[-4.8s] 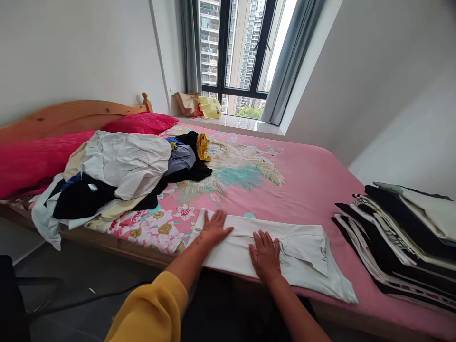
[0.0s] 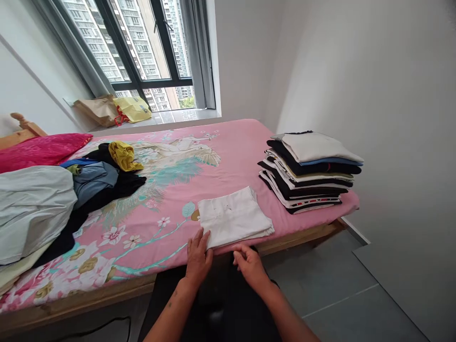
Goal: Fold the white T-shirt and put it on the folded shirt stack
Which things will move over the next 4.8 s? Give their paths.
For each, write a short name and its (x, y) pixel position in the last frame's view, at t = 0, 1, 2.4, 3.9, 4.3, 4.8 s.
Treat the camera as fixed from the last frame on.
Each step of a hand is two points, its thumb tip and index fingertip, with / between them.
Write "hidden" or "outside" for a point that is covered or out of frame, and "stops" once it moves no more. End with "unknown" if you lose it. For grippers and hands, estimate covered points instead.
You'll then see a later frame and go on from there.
white T-shirt with black calligraphy: (234, 218) (230, 219) (229, 222) (220, 227) (199, 190) (189, 198)
left hand: (207, 249)/(209, 232) (201, 202)/(200, 205) (222, 231)/(216, 209) (207, 249)/(205, 249) (172, 187)/(169, 189) (172, 223)/(176, 219)
right hand: (235, 251)/(232, 250) (202, 252)/(204, 257) (233, 204)/(239, 194) (199, 213)/(195, 213) (204, 155)/(201, 157) (221, 202)/(215, 201)

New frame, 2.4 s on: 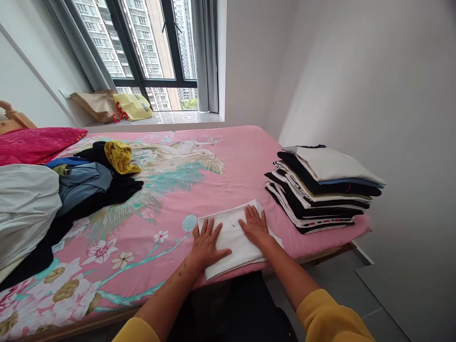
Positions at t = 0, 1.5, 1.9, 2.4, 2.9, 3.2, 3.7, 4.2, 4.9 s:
white T-shirt with black calligraphy: (236, 239) (228, 247) (208, 205) (194, 212) (203, 250) (202, 250) (206, 249) stops
left hand: (229, 250)/(221, 224) (212, 274)/(210, 274) (179, 202)/(174, 203) (173, 241)/(178, 237) (172, 308)/(181, 295) (190, 263)/(194, 246) (172, 215)/(171, 223) (169, 217)/(168, 212) (174, 252)/(170, 243)
right hand: (241, 219)/(246, 207) (203, 228)/(198, 228) (215, 165)/(211, 166) (230, 218)/(223, 216) (246, 272)/(237, 269) (219, 255)/(211, 247) (226, 230)/(225, 221) (231, 226)/(230, 219) (232, 227)/(234, 220)

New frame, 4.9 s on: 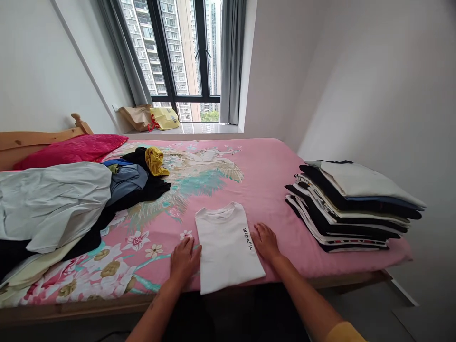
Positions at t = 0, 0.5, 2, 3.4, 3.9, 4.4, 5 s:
white T-shirt with black calligraphy: (227, 247) (226, 245) (230, 261) (228, 260) (229, 256) stops
left hand: (199, 248)/(194, 239) (211, 275)/(209, 275) (204, 250)/(205, 252) (191, 229)/(197, 224) unknown
right hand: (253, 233)/(255, 226) (255, 260)/(260, 261) (250, 238)/(248, 241) (244, 215)/(239, 214) (247, 216)/(245, 219) (248, 218)/(249, 220) (247, 219)/(248, 221)

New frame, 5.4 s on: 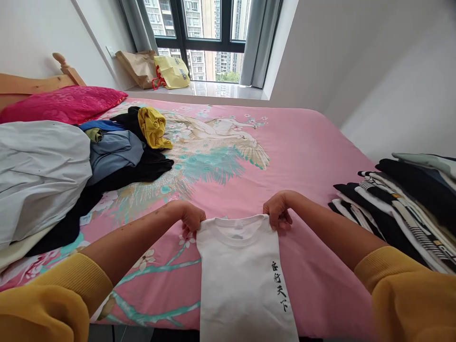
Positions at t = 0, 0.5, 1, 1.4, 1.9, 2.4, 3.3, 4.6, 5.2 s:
white T-shirt with black calligraphy: (242, 280) (243, 281) (244, 290) (244, 290) (242, 287) (243, 289) (241, 295) (242, 292) (244, 290)
left hand: (190, 233)/(196, 241) (187, 236)/(190, 240) (193, 226)/(197, 220) (209, 269)/(197, 242) (194, 226)/(196, 225) (189, 228)/(191, 220) outside/(199, 336) outside outside
right hand: (277, 232)/(276, 229) (274, 236)/(281, 229) (277, 214)/(273, 213) (260, 253)/(268, 232) (272, 224)/(270, 214) (278, 216)/(273, 212) (240, 249)/(232, 242) (288, 322)/(287, 302) outside

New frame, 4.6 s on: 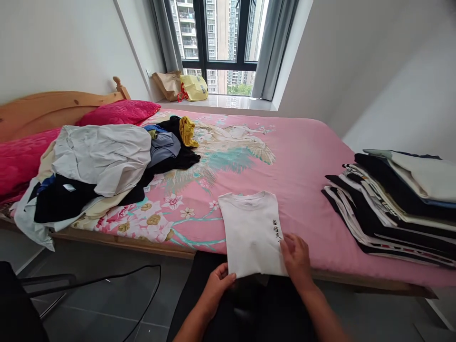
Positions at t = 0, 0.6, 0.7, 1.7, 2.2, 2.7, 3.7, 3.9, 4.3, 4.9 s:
white T-shirt with black calligraphy: (253, 234) (254, 233) (254, 234) (253, 235) (254, 236) (253, 234) (252, 234) (252, 233) (253, 235) (255, 251)
left hand: (237, 273)/(239, 266) (241, 273)/(242, 268) (242, 275)/(242, 269) (237, 255)/(237, 250) (230, 242)/(229, 229) (224, 213)/(224, 214) (228, 232)/(225, 231) (235, 255)/(231, 255) (243, 264)/(240, 260) (244, 272)/(243, 262)
right hand: (281, 241)/(282, 235) (287, 269)/(283, 270) (288, 270)/(283, 270) (292, 256)/(284, 252) (285, 237)/(281, 224) (282, 213)/(280, 208) (289, 242)/(290, 236) (293, 263)/(294, 260) (291, 267)/(286, 266) (290, 261)/(282, 262)

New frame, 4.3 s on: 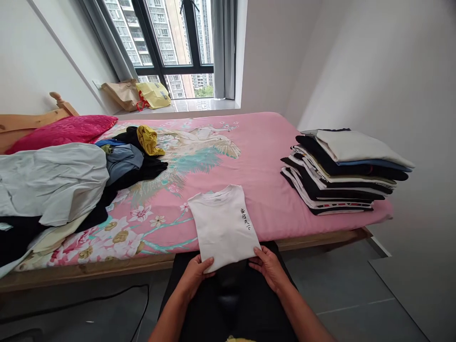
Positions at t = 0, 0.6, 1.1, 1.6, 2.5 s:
white T-shirt with black calligraphy: (224, 227) (225, 242) (232, 239) (315, 141) (355, 131)
right hand: (255, 245)/(253, 246) (252, 240)/(248, 243) (261, 230)/(251, 229) unknown

